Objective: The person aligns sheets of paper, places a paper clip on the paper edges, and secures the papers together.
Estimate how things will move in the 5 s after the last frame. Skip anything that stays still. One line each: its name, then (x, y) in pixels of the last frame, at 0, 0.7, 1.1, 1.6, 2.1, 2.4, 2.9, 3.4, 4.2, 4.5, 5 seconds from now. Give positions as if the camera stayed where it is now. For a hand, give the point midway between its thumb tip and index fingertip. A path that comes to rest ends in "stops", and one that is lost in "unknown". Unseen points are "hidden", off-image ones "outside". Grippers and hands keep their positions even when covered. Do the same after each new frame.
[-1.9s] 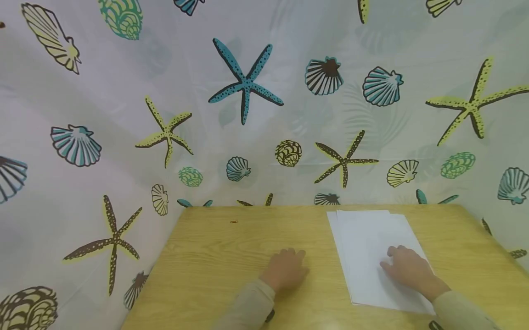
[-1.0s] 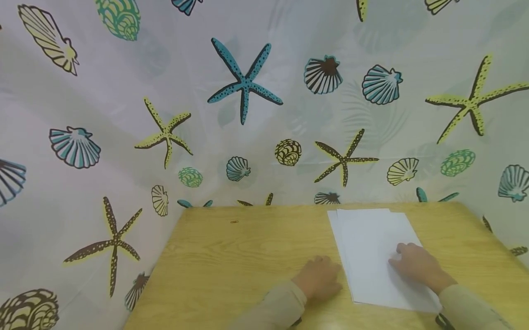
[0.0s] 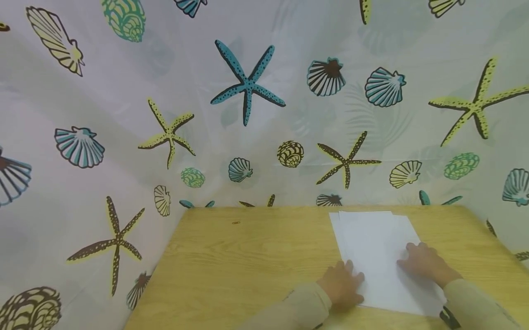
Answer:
stack of white paper sheets: (382, 258) (382, 258) (381, 259) (379, 260) (374, 260) (373, 261) (370, 262) (365, 262) (361, 263) (358, 263) (355, 263)
left hand: (360, 282) (366, 285) (365, 285) (361, 286) (354, 287) (352, 287) (349, 288) (345, 290) (340, 289) (338, 290) (335, 289)
right hand: (398, 251) (400, 245) (399, 246) (396, 248) (391, 249) (389, 249) (387, 250) (382, 250) (377, 251) (375, 252) (373, 253)

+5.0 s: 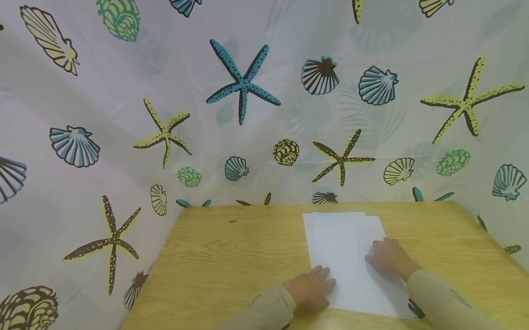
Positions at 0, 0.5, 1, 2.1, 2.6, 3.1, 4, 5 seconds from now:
stack of white paper sheets: (350, 259) (348, 260) (345, 260) (341, 260) (338, 261) (334, 261) (331, 262) (326, 264)
left hand: (331, 285) (328, 286) (326, 287) (320, 289) (319, 289) (316, 290) (312, 292) (308, 294)
right hand: (368, 249) (366, 249) (363, 249) (358, 250) (356, 250) (353, 251) (349, 252) (346, 254)

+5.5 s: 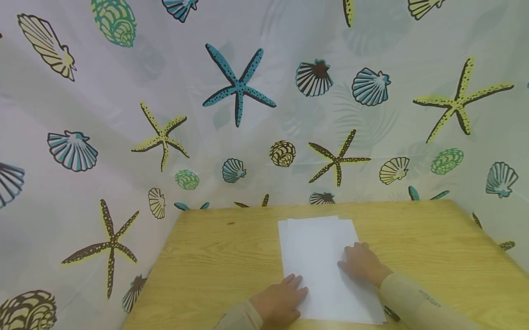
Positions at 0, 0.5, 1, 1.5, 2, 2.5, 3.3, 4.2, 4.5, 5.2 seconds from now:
stack of white paper sheets: (322, 265) (320, 266) (318, 267) (315, 267) stops
right hand: (342, 254) (340, 256) (337, 258) (335, 258) (332, 259) (332, 259) (334, 260) (337, 264) stops

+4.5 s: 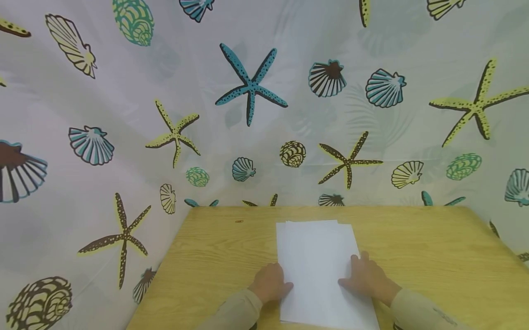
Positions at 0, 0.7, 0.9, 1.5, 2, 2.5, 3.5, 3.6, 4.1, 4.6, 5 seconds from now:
left hand: (286, 277) (290, 276) (290, 277) (292, 271) (287, 267) stops
right hand: (344, 268) (344, 269) (344, 268) (344, 268) (344, 269) (345, 269) (351, 259) (351, 259) (354, 257) stops

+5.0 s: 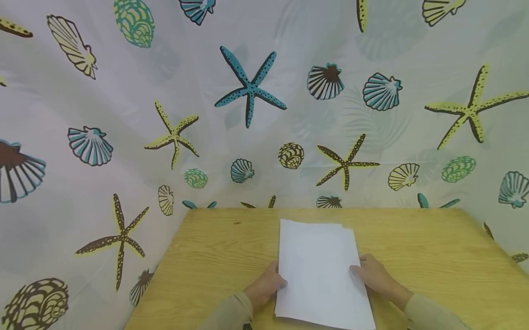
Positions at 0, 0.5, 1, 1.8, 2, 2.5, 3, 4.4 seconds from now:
stack of white paper sheets: (321, 271) (322, 272) (322, 270) (325, 270) (325, 271) (326, 270) (326, 270) (327, 262)
left hand: (285, 268) (288, 270) (289, 266) (293, 271) (294, 271) (297, 270) (294, 267) (294, 264)
right hand: (353, 257) (353, 259) (355, 262) (356, 257) (356, 256) (357, 254) (357, 254) (362, 248)

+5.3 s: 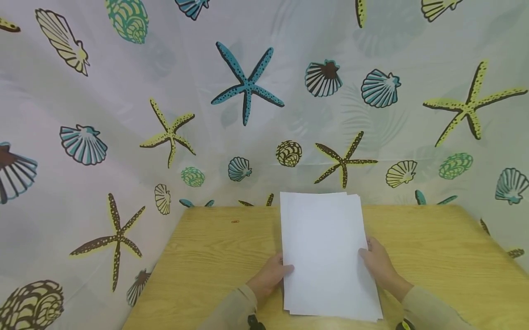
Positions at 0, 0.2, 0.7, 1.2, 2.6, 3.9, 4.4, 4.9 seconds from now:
stack of white paper sheets: (326, 254) (326, 253) (326, 252) (327, 250) (326, 248) (326, 244) stops
left hand: (293, 256) (293, 256) (294, 254) (295, 255) (293, 251) (292, 248) stops

